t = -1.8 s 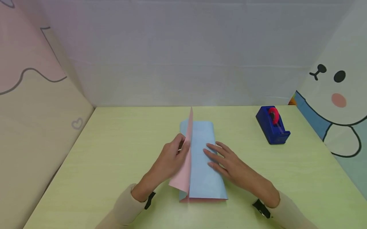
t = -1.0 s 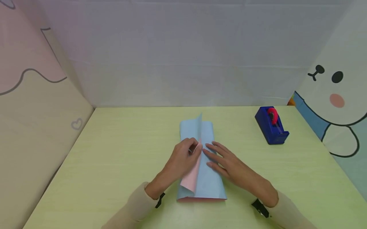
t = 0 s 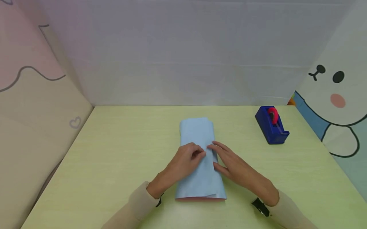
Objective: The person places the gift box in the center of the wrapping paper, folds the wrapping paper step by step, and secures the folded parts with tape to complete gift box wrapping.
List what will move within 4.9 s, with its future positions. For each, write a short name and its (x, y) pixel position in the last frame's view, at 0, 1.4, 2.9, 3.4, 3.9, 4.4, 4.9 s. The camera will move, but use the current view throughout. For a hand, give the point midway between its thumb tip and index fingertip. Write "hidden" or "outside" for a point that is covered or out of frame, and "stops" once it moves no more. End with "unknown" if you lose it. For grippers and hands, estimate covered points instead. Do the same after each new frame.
left hand: (203, 154) (195, 154) (190, 149) (193, 150) (196, 153) stops

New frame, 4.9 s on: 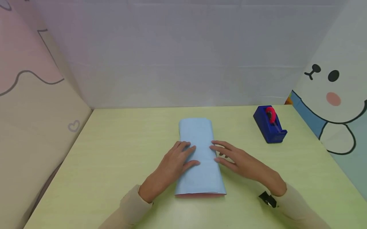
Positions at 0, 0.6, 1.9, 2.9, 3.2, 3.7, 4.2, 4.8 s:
small strip of translucent pink tape: hidden hidden hidden hidden hidden (277, 127) (278, 129) (280, 134)
right hand: (213, 154) (216, 151) (244, 133) (272, 127) (277, 130) (277, 130) (279, 131) (280, 137)

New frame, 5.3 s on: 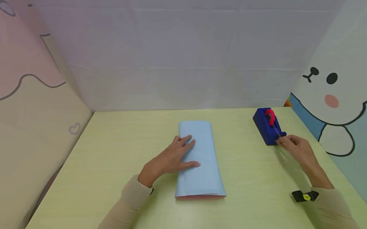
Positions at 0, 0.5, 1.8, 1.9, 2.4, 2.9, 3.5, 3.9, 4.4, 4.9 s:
small strip of translucent pink tape: (279, 137) (279, 137) (274, 141) (273, 140) (272, 137) (260, 140) (242, 141) (229, 143) (216, 145) (209, 146)

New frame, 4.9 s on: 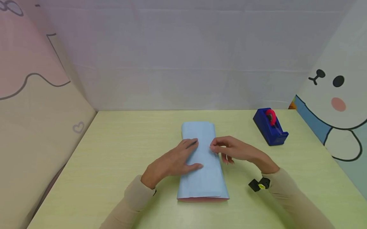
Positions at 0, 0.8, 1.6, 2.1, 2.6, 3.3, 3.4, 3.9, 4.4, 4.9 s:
left hand: (198, 154) (204, 158) (204, 158) (204, 158) (204, 158) (207, 157) (207, 157) (206, 157) (204, 159) (195, 165)
right hand: (211, 151) (212, 151) (217, 151) (218, 151) (219, 153) (219, 153) (218, 152) (216, 154) (214, 159) (212, 163)

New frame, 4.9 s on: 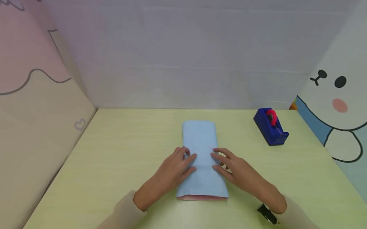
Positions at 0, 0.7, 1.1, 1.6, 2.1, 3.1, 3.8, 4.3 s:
left hand: (195, 163) (193, 164) (192, 164) (190, 163) (186, 160) stops

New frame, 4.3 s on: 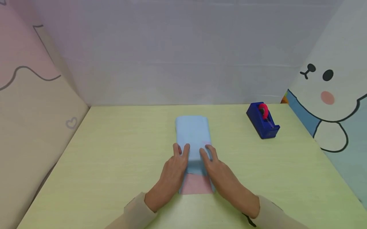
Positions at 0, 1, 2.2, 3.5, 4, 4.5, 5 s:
left hand: (182, 154) (179, 159) (180, 162) (184, 154) (193, 155) stops
right hand: (206, 159) (207, 159) (208, 163) (206, 157) (206, 158) (210, 159) (213, 178)

